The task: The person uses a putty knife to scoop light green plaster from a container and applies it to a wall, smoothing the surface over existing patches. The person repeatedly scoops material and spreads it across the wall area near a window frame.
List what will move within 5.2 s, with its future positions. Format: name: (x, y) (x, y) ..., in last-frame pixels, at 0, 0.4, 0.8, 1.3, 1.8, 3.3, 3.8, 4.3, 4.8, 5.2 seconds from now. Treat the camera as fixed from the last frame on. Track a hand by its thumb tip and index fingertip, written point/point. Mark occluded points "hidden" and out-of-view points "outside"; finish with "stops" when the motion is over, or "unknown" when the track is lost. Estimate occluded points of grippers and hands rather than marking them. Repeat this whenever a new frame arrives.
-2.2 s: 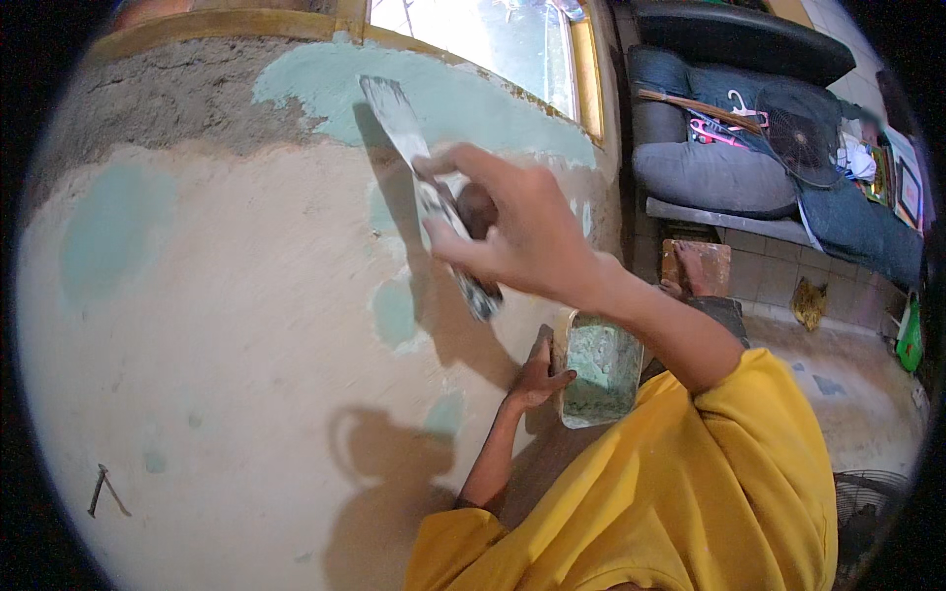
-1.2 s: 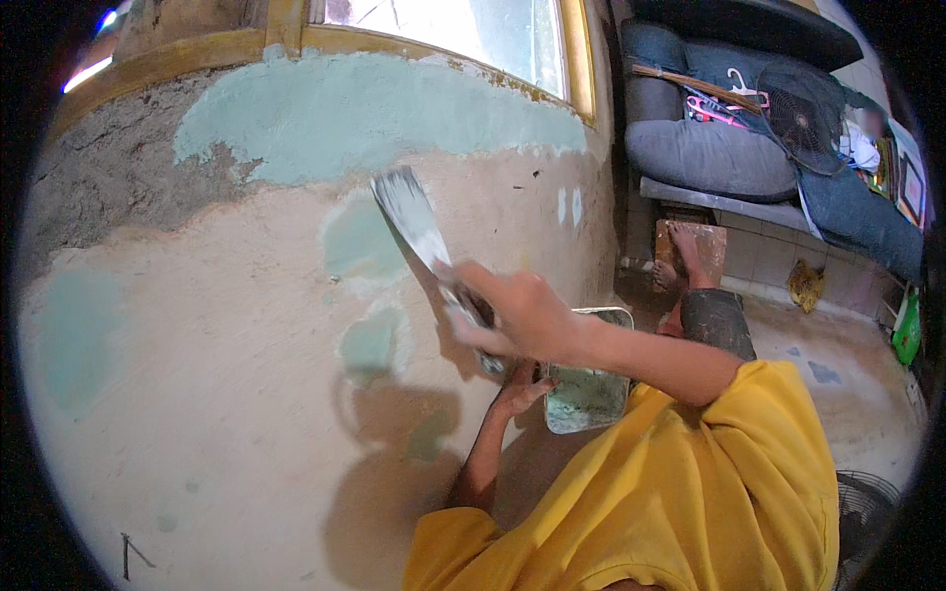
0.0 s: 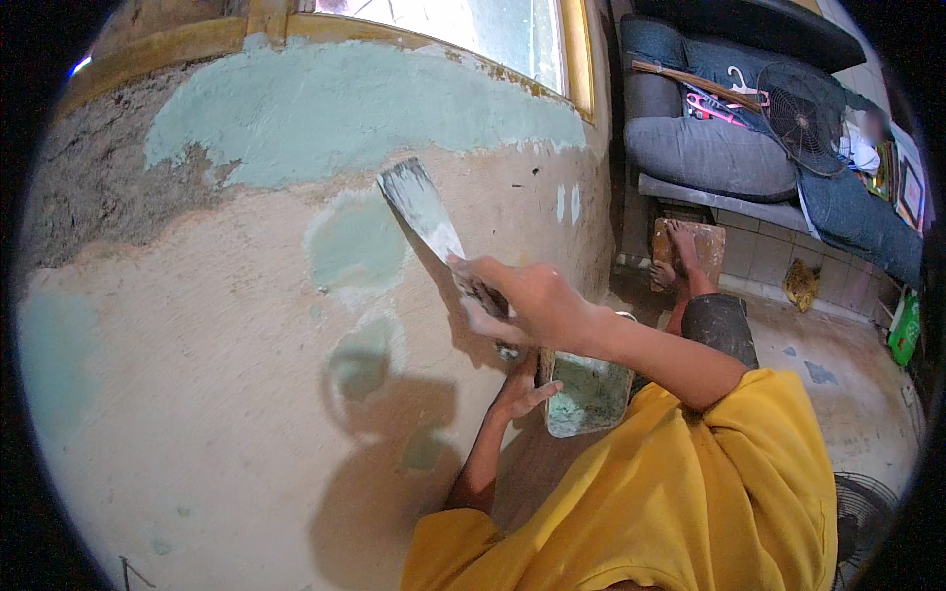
metal putty knife: (446, 248) (409, 189) (443, 229) (481, 227) (447, 219) (493, 137) (617, 307) (664, 300) (620, 278) (627, 293)
rectangular plastic plaster container: (587, 380) (588, 378) (586, 381) (591, 381) (588, 379) (587, 375) (585, 372) (586, 318) (599, 329) (597, 334)
left hand: (562, 386)/(542, 337) (562, 388)/(545, 339) (561, 390)/(544, 339) (565, 390)/(548, 345) (565, 389)/(548, 344) (561, 386)/(532, 341) (559, 382)/(536, 333) (549, 333)/(538, 303) (565, 331)/(540, 290) (576, 344)/(535, 298)
right hand: (471, 310)/(458, 259) (436, 263)/(423, 208) (466, 294)/(449, 244) (504, 291)/(482, 237) (479, 277)/(454, 223) (506, 186)/(499, 138) (641, 343)/(616, 296) (720, 333)/(681, 301) (649, 291)/(629, 276) (656, 317)/(633, 292)

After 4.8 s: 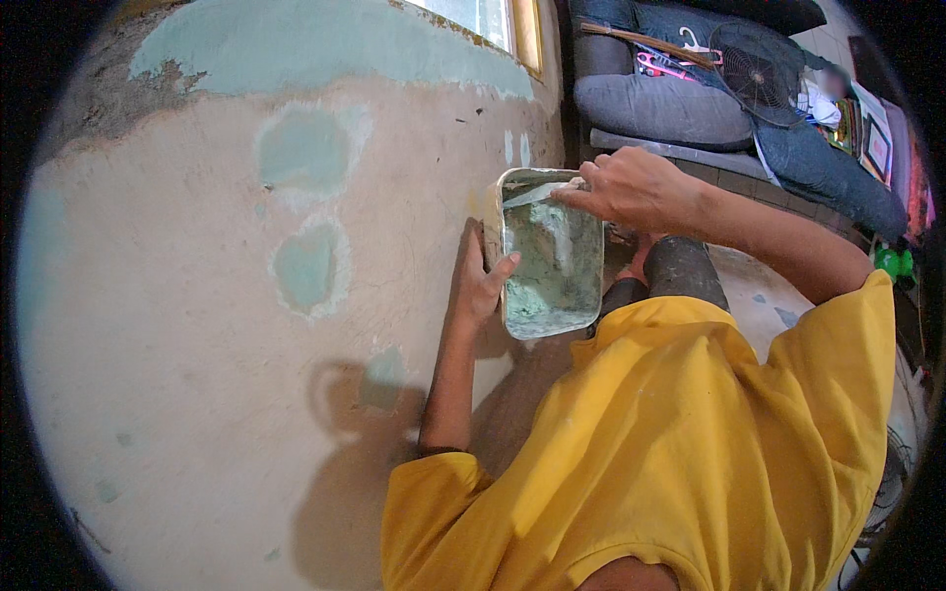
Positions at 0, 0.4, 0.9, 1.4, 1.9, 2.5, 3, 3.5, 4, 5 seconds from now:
metal putty knife: (562, 189) (571, 202) (578, 185) (572, 224) (575, 179) (573, 197) (552, 195) (572, 222) stops
rectangular plastic plaster container: (548, 253) (546, 255) (547, 259) (537, 254) (537, 250) (537, 248) (533, 231) (528, 229) (531, 233) (538, 228)
left hand: (512, 253)/(485, 221) (524, 263)/(479, 227) (525, 271)/(486, 235) (510, 272)/(476, 235) (512, 270)/(474, 234) (507, 271)/(477, 234) (520, 284)/(476, 230) (529, 294)/(485, 239) (534, 301)/(501, 248) (541, 304)/(518, 256)
right hand: (593, 200)/(571, 187) (604, 224)/(576, 201) (625, 204)/(580, 186) (634, 242)/(590, 207) (630, 197)/(584, 177) (625, 224)/(586, 198) (608, 225)/(560, 196) (603, 237)/(595, 223) (581, 227)/(576, 219) (587, 239)/(583, 219)

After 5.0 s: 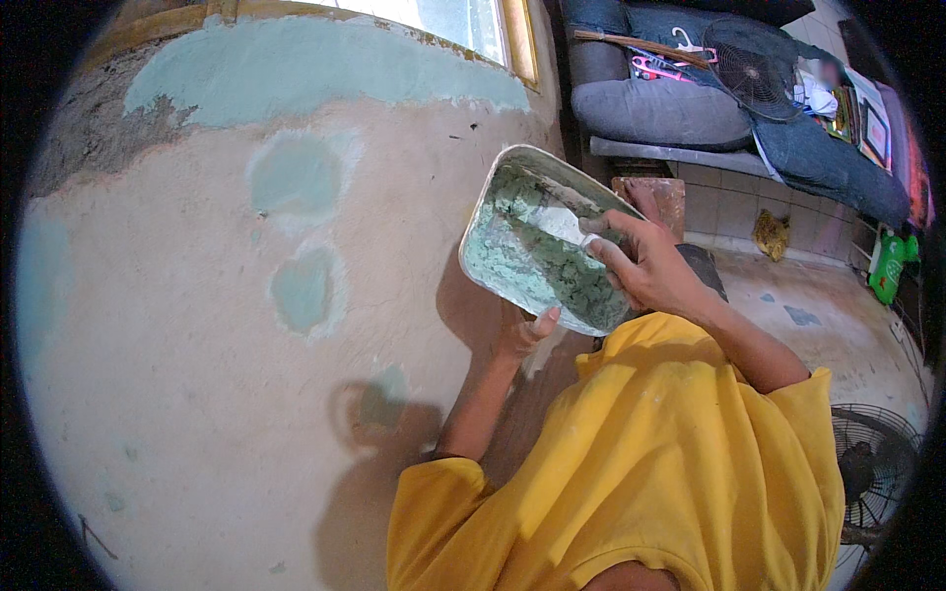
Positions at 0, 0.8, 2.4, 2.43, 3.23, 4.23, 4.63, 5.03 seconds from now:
metal putty knife: (576, 233) (586, 256) (171, 8) (165, 16) (141, 39) (162, 131) (172, 202) (179, 107)
rectangular plastic plaster container: (548, 241) (567, 240) (595, 248) (595, 252) (595, 273) (576, 191) (585, 154) (568, 145)
left hand: (555, 317)/(530, 270) (564, 314)/(531, 263) (584, 317)/(496, 227) (588, 318)/(500, 225) (588, 326)/(509, 223) (498, 267)/(486, 227) (484, 242)/(457, 183) (504, 268)/(449, 174)
right hand: (599, 249)/(595, 229) (604, 282)/(595, 257) (227, 58)/(192, 9) (217, 67)/(184, 13) (189, 126)/(172, 70) (278, 248)/(178, 137) (306, 303)/(193, 210) (303, 200)/(209, 114)

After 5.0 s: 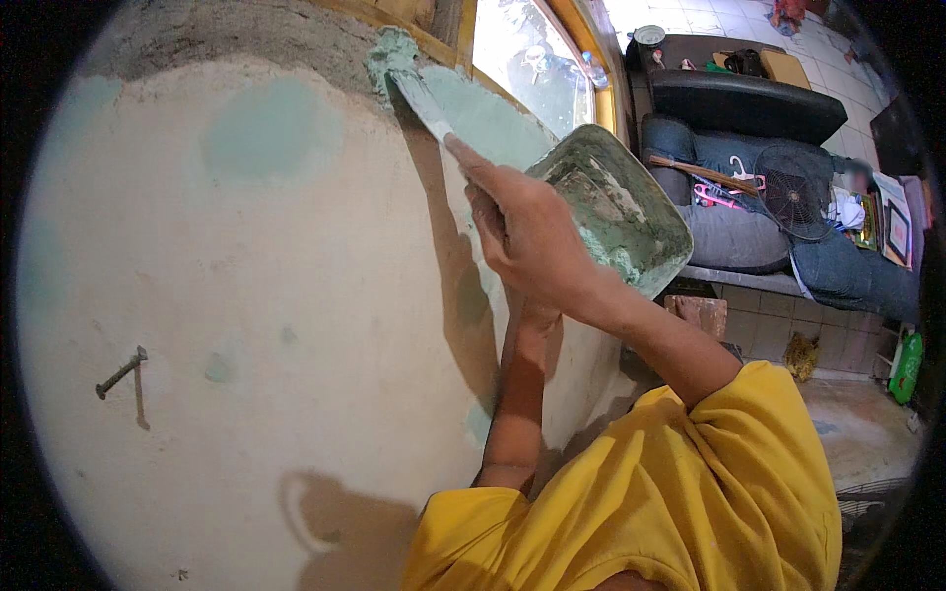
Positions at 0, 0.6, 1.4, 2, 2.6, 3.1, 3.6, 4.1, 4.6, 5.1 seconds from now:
metal putty knife: (442, 130) (466, 57) (377, 146) (413, 15) (437, 44) (395, 135) (568, 175) (704, 241) (694, 237) (705, 251)
rectangular plastic plaster container: (609, 217) (603, 229) (583, 226) (594, 240) (604, 248) (603, 241) (583, 234) (593, 234) stops
left hand: (566, 279)/(537, 230) (582, 267)/(544, 211) (552, 260)/(531, 220) (563, 271)/(541, 223) (565, 281)/(538, 229) (539, 290)/(544, 248) (545, 263)/(542, 232) (552, 243)/(545, 218) (578, 240)/(555, 220) (566, 234)/(553, 218)
right hand: (486, 201)/(459, 142) (500, 106)/(479, 67) (405, 225)/(390, 142) (438, 63)/(423, 30) (481, 116)/(460, 52) (450, 218)/(409, 132) (622, 212)/(586, 173) (744, 261)/(709, 244) (743, 247)/(707, 237) (743, 266)/(713, 255)

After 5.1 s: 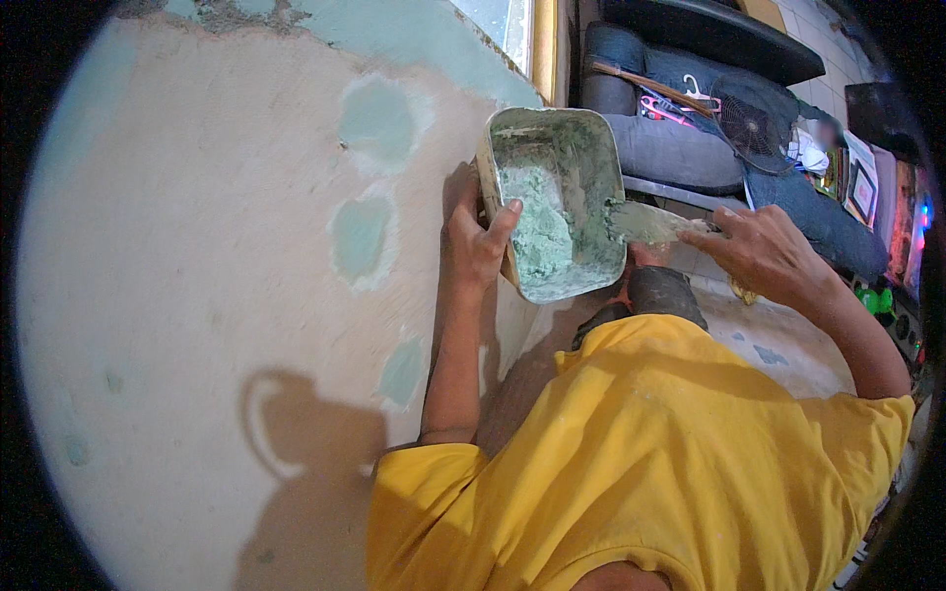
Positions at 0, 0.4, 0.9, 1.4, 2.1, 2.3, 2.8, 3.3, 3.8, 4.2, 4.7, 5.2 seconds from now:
metal putty knife: (678, 228) (629, 197) (594, 174) (588, 151) (629, 203) (614, 251) (582, 250) (584, 259) (567, 281) (572, 278) (553, 77) outside
rectangular plastic plaster container: (553, 204) (558, 208) (550, 212) (547, 207) (537, 208) (530, 204) (522, 210) (524, 206) (531, 206) (534, 215) (526, 217) (542, 248)
left hand: (519, 203)/(499, 173) (534, 213)/(496, 171) (539, 229)/(492, 185) (534, 227)/(494, 182) (523, 233)/(465, 181) (506, 238)/(464, 190) (461, 240)/(475, 212) (461, 234)/(476, 206) (498, 240)/(488, 216) (486, 235)/(483, 211) (447, 234)/(461, 224) (496, 249)/(470, 200)
right hand: (720, 253)/(688, 234) (689, 228)/(659, 201) (636, 216)/(618, 183) (631, 197)/(613, 164) (670, 250)/(652, 214) (648, 273)/(630, 243) (614, 276)/(584, 230) (611, 271)/(592, 254) (605, 300)/(571, 269) (609, 289)/(576, 270) (596, 109)/(557, 75) (375, 35)/outside

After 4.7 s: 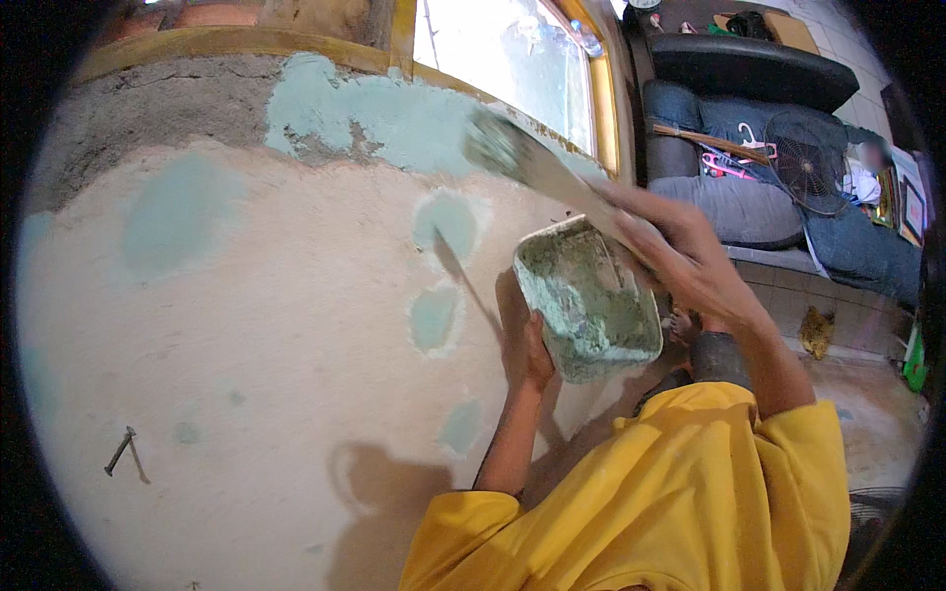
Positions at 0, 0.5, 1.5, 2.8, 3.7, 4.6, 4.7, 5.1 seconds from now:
metal putty knife: (584, 197) (385, 119) (373, 210) (388, 285) (381, 107) (376, 98) (347, 129) (354, 246)
rectangular plastic plaster container: (588, 298) (597, 334) (594, 313) (586, 292) stops
left hand: (516, 318)/(529, 306) (554, 338)/(533, 291) (532, 334)/(513, 297) (504, 323)/(514, 294) (518, 312)/(521, 300) (516, 304)/(530, 293) (509, 307)/(522, 295) (506, 307)/(522, 290)
right hand: (621, 225)/(589, 191) (431, 170)/(404, 125) (433, 280)/(390, 216) (451, 355)/(402, 283) (434, 148)/(401, 129) (428, 152)/(407, 125) (407, 194)/(381, 159) (441, 306)/(391, 234)

